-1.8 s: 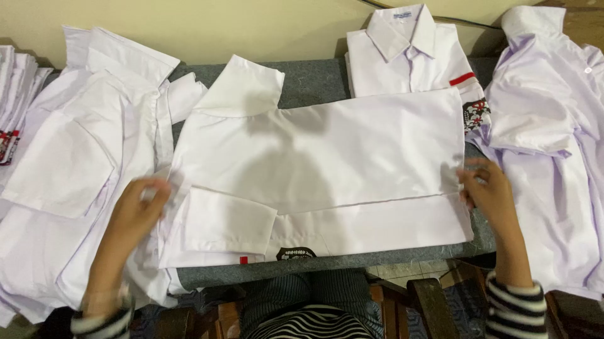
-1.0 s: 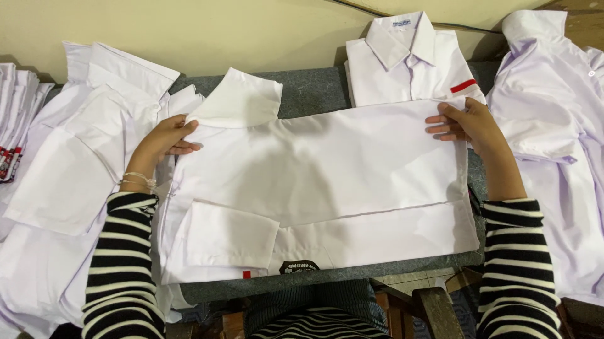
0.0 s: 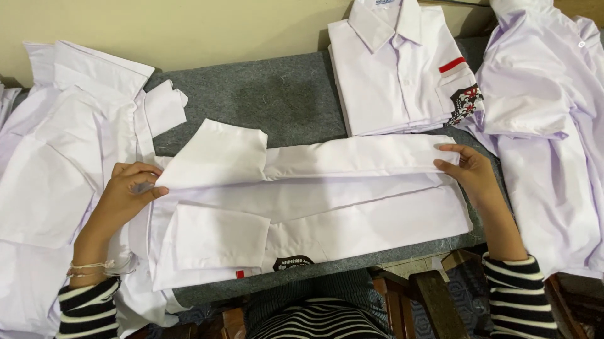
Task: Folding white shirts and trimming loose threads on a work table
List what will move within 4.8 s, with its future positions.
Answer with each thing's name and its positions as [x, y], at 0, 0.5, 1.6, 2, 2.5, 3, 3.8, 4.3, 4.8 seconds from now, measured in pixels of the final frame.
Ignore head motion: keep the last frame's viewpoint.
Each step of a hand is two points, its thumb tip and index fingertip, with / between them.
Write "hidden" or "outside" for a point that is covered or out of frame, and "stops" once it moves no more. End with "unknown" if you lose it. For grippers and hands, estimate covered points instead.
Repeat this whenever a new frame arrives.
left hand: [166, 190]/[164, 188] [181, 156]/[187, 157] [214, 152]/[202, 159] [212, 152]/[198, 163] [212, 152]/[196, 156] [287, 176]/[290, 150] [287, 178]/[289, 150] [258, 177]/[265, 154] [178, 155]/[168, 135]
right hand: [436, 163]/[439, 148] [438, 158]/[437, 152] [437, 142]/[444, 136] [437, 141]/[447, 135] [432, 139]/[444, 132] [301, 189]/[298, 161] [404, 162]/[409, 143] [404, 158]/[426, 141] [406, 159]/[427, 138]

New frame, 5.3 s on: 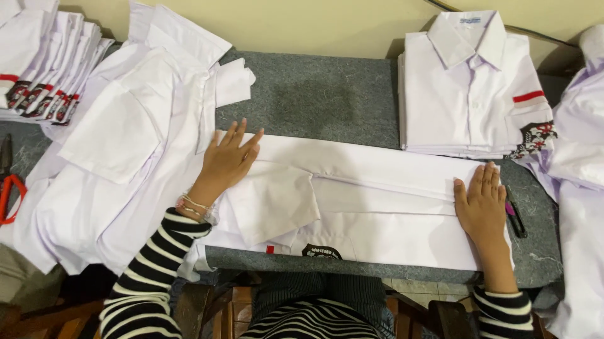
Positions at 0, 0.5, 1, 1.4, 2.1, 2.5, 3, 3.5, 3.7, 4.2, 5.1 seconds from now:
left hand: [256, 147]/[262, 128] [246, 170]/[258, 156] [244, 170]/[261, 160] [242, 153]/[247, 147] [246, 153]/[237, 150] [256, 144]/[253, 133] [276, 168]/[263, 139] [279, 169]/[263, 139] stops
right hand: [458, 181]/[483, 165] [381, 200]/[385, 171] [314, 190]/[304, 182] [307, 150]/[309, 144] [309, 156]/[317, 139] [288, 158]/[282, 144] [285, 172]/[288, 147] [324, 168]/[327, 144] [358, 172]/[358, 149] [420, 184]/[417, 165] [465, 181]/[487, 166]

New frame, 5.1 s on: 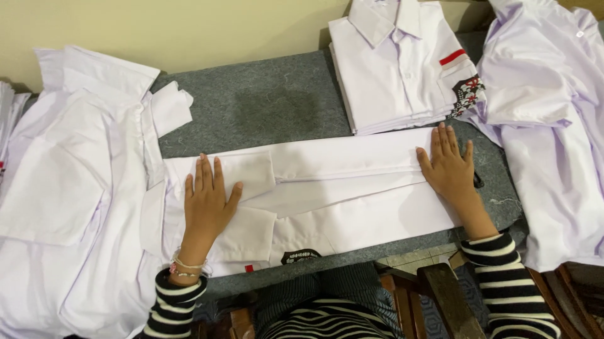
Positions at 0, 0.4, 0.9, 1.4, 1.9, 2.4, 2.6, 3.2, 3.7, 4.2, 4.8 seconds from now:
left hand: [241, 183]/[216, 160] [288, 215]/[284, 184] [311, 227]/[305, 196] [312, 227]/[306, 196] [312, 228]/[306, 197] [313, 227]/[306, 196] [312, 227]/[306, 196] [252, 211]/[257, 187] [224, 236]/[210, 206] stops
right hand: [418, 150]/[435, 131] [343, 198]/[343, 172] [329, 228]/[319, 204] [381, 207]/[373, 183] [419, 194]/[409, 170] [472, 171]/[449, 151] [467, 166]/[443, 150] [273, 234]/[259, 203] [222, 254]/[219, 223] [242, 267]/[233, 234] [242, 273]/[228, 257]

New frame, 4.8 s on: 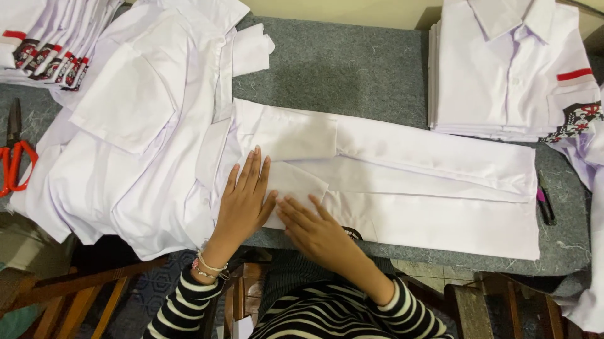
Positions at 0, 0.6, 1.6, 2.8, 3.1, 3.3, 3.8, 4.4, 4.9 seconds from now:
left hand: [277, 191]/[270, 158] [276, 189]/[269, 158] [241, 188]/[238, 157] [259, 191]/[258, 160] [291, 180]/[294, 152] stops
right hand: [286, 231]/[276, 211] [297, 247]/[282, 225] [282, 246]/[268, 229] [323, 194]/[318, 186] [298, 177]/[304, 175] [307, 173]/[311, 174] [314, 249]/[309, 235] [350, 241]/[349, 207] [417, 232]/[418, 203]

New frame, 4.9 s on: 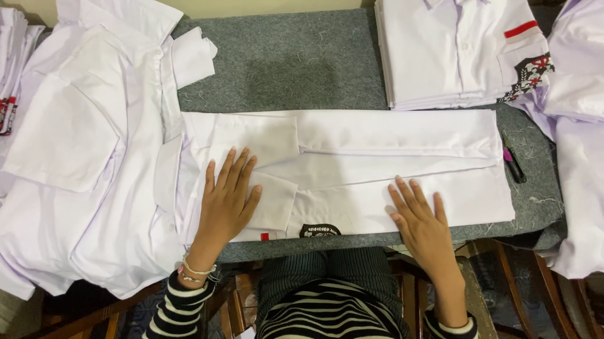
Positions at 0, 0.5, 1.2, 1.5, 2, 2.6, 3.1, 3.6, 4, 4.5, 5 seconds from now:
left hand: [258, 186]/[254, 158] [262, 187]/[256, 159] [261, 186]/[255, 159] [299, 158]/[300, 124] [307, 136]/[309, 106] [309, 135]/[310, 107] [310, 134]/[311, 106] [267, 136]/[259, 109] [267, 137]/[256, 106] [266, 146]/[259, 110] [260, 144]/[249, 106]
right hand: [394, 216]/[391, 186] [439, 192]/[445, 170] [472, 178]/[488, 162] [346, 147]/[324, 121] [349, 141]/[342, 118] [418, 141]/[411, 121] [459, 134]/[470, 116] [460, 135]/[471, 116] [445, 145]/[462, 125] [238, 151]/[233, 117] [249, 145]/[248, 111]

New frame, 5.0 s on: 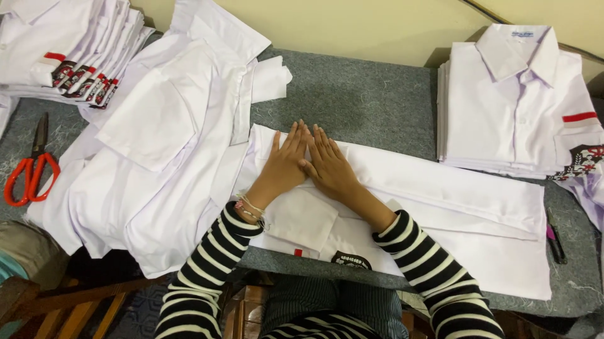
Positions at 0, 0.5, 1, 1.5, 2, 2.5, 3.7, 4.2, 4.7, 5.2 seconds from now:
left hand: [308, 165]/[308, 130] [302, 152]/[282, 123] [307, 156]/[288, 124] [307, 155]/[288, 127] [307, 154]/[287, 127] [314, 178]/[324, 155] [334, 216]/[336, 188] [334, 218]/[337, 190] [371, 217]/[381, 200] [466, 196]/[470, 201]
right hand: [301, 164]/[306, 134] [300, 164]/[305, 134] [298, 166]/[303, 137] [327, 170]/[329, 142] [388, 184]/[388, 160] [378, 230]/[368, 214] [382, 246]/[383, 238] [438, 272]/[438, 247] [539, 308]/[562, 286] [510, 296]/[549, 307]

